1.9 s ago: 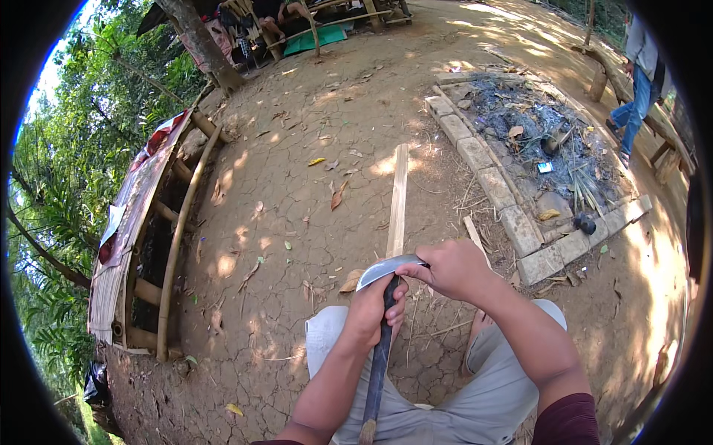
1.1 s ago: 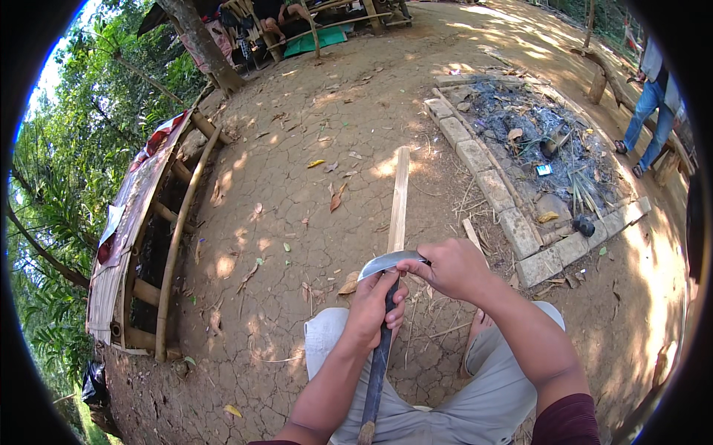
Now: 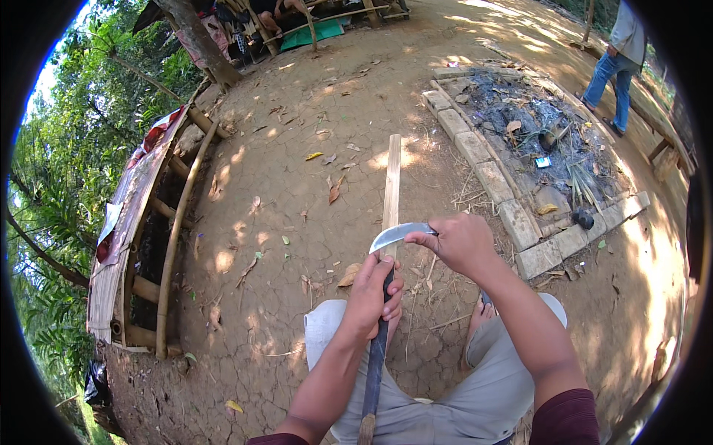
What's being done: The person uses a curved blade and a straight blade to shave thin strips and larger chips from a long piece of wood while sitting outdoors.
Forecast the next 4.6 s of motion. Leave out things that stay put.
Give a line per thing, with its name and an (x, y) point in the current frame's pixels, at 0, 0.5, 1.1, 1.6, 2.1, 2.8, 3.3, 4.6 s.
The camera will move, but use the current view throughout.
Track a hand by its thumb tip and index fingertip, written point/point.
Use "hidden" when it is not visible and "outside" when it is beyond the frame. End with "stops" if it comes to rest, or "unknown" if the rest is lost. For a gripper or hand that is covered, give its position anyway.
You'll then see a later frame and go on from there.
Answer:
curved knife with wooden handle: (414, 228) (427, 166) (474, 150) (413, 249) (413, 267) (412, 235) (404, 278) (404, 270)
long bamboo strip with dark band: (385, 287) (404, 295) (396, 296) (396, 293) (398, 292) (398, 293) (390, 300) (392, 297)
left hand: (391, 259)/(397, 267) (411, 268)/(415, 277) (402, 273)/(406, 285) (399, 261)/(403, 289) (395, 271)/(405, 292) (391, 269)/(404, 296) stops
right hand: (409, 236)/(441, 240) (433, 173)/(462, 193) (475, 146)/(489, 181) (415, 259)/(442, 267) (414, 275)/(441, 288) (419, 243)/(446, 265) (396, 288)/(432, 293) (396, 279)/(429, 287)

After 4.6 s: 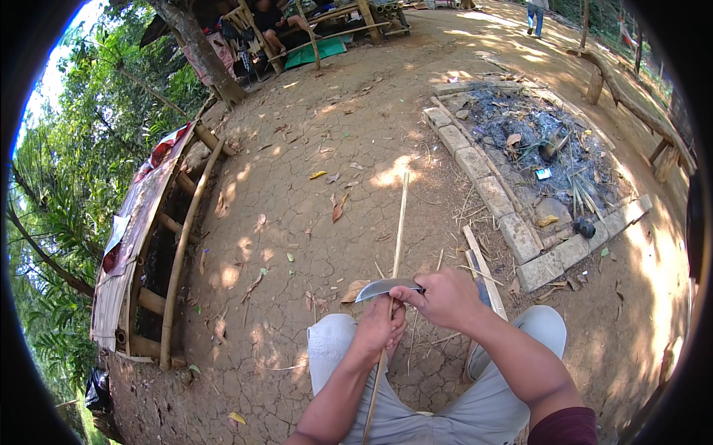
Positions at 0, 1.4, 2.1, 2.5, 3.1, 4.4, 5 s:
curved knife with wooden handle: (401, 284) (433, 199) (418, 203) (434, 202) (536, 160) (409, 238) (419, 248)
long bamboo strip with dark band: (390, 310) (396, 309) (394, 311) (407, 314) (393, 324) (385, 275) (386, 274)
left hand: (384, 285)/(397, 309) (392, 282)/(403, 309) (388, 283)/(401, 314) (410, 289)/(414, 320) (393, 314)/(400, 344) (375, 239)/(397, 260) (381, 229)/(398, 255)
right hand: (393, 292)/(426, 300) (426, 211)/(458, 210) (417, 217)/(445, 237) (429, 212)/(458, 210) (533, 157)/(535, 186) (401, 251)/(424, 261) (592, 424)/(528, 405)

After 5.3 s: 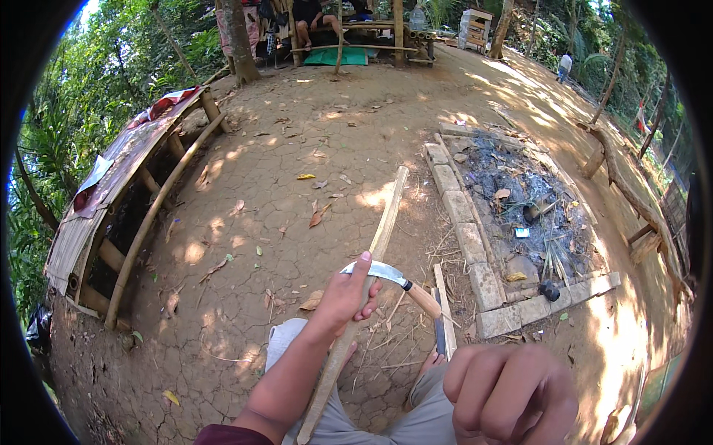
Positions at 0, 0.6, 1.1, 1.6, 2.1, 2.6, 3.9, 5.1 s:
curved knife with wooden handle: (397, 277) (402, 279) (398, 279) (396, 267) (391, 260) (386, 262) (400, 256) (455, 213)
long bamboo strip with dark band: (362, 296) (364, 298) (363, 297) (364, 297) (365, 301) (365, 304) (375, 306) (373, 326)
left hand: (368, 253)/(375, 281) (372, 253)/(379, 283) (368, 254)/(376, 284) (371, 257)/(383, 277) (370, 263)/(383, 280) (371, 271)/(385, 281) (386, 278)/(396, 289) (389, 303)/(401, 310)
right hand: outside outside (412, 280)/(423, 260) (397, 279)/(399, 254) (393, 267)/(402, 272) (382, 269)/(395, 284) (390, 264)/(418, 269) (447, 231)/(449, 259)

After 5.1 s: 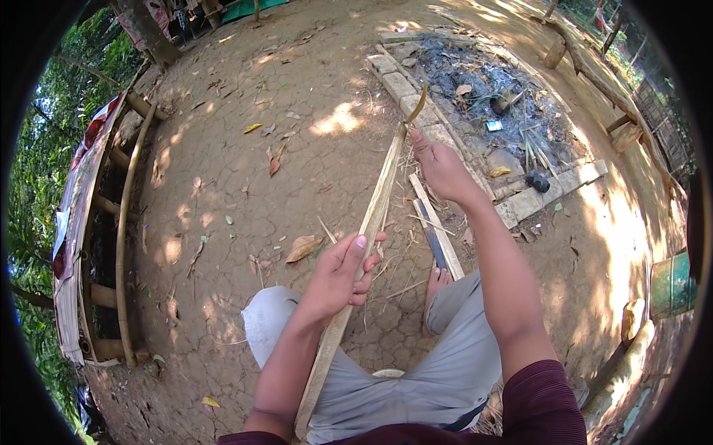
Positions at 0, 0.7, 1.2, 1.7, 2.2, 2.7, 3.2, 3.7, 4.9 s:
curved knife with wooden handle: (414, 113) (363, 220) (365, 196) (380, 186) (395, 149) (381, 175) (381, 195) (386, 157) (393, 160)
long bamboo strip with dark band: (355, 267) (348, 260) (344, 260) (347, 266) (362, 278) (342, 281) (355, 280) (360, 285) (358, 271)
left hand: (364, 237)/(382, 239) (348, 229)/(363, 236) (346, 221)/(366, 235) (350, 231)/(372, 247) (368, 245)/(384, 264) (334, 256)/(357, 270) (346, 256)/(361, 289) (350, 261)/(362, 297) (358, 255)/(368, 276)
right hand: (411, 136)/(422, 166) (360, 227)/(388, 223) (362, 201)/(390, 197) (387, 186)/(406, 194) (406, 146)/(421, 153) (386, 182)/(409, 192) (377, 209)/(399, 206) (385, 170)/(406, 178) (366, 164)/(372, 185)

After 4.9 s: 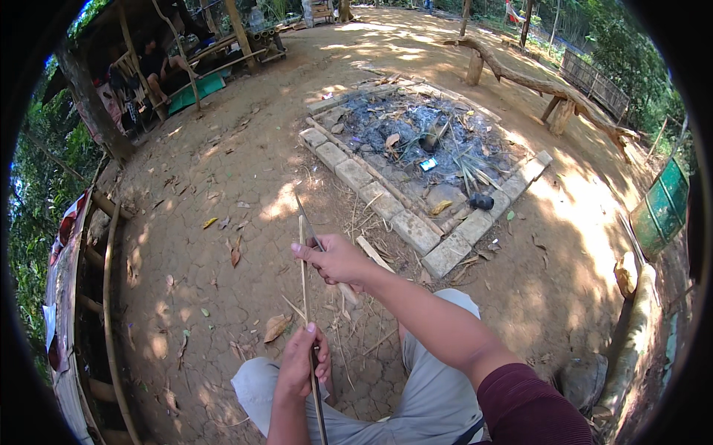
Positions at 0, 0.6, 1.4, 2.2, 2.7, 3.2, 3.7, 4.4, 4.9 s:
curved knife with wooden handle: (315, 237) (314, 231) (309, 232) (462, 123) (452, 125) (467, 128) (467, 130) (310, 322) (301, 320)
long bamboo strip with dark band: (310, 336) (309, 345) (308, 345) (309, 346) (309, 347) (310, 349) (310, 350) (300, 350) (300, 351)
left hand: (306, 323)/(321, 339) (294, 323)/(320, 331) (293, 323)/(318, 331) (296, 325)/(319, 332) (298, 325)/(320, 331) (297, 326)/(319, 332) (298, 326)/(319, 332) (286, 328)/(307, 336) (283, 330)/(298, 335)
right hand: (293, 247)/(305, 262) (294, 240)/(309, 258) (291, 241)/(307, 258) (439, 118)/(468, 113) (431, 125)/(468, 110) (450, 125)/(475, 116) (450, 126)/(483, 111) (304, 333)/(323, 323) (287, 337)/(326, 330)

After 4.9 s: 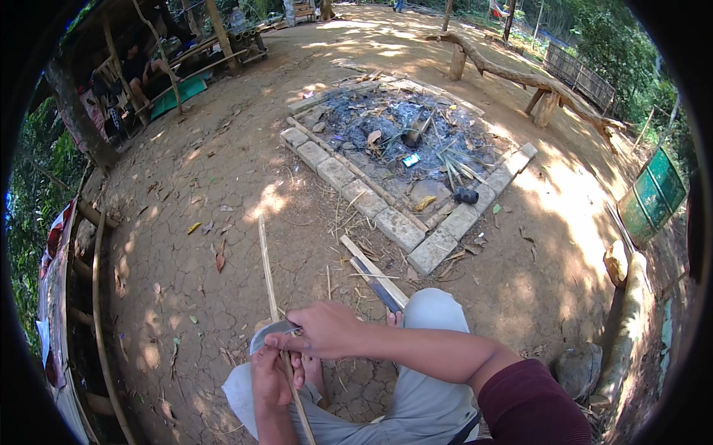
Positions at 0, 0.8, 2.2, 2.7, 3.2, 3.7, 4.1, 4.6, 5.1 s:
curved knife with wooden handle: (284, 326) (287, 322) (287, 299) (327, 182) (280, 287) (237, 242) (247, 243) (375, 180) (394, 182)
long bamboo strip with dark band: (285, 357) (291, 355) (291, 359) (303, 373) (293, 367) (263, 360) (180, 326) (129, 229) (195, 232)
left hand: (267, 336)/(283, 341) (282, 338)/(297, 349) (275, 337)/(295, 345) (287, 353)/(306, 364) (280, 342)/(303, 357) (236, 305)/(262, 312) (88, 169)/(113, 176) (42, 317)/(45, 282) (88, 319)/(93, 301)
right hand: (270, 344)/(311, 334) (276, 347)/(308, 320) (287, 309)/(307, 299) (322, 197)/(341, 213) (267, 293)/(290, 301) (230, 246)/(238, 268) (243, 234)/(237, 256) (359, 173)/(342, 185) (381, 162)/(364, 170)

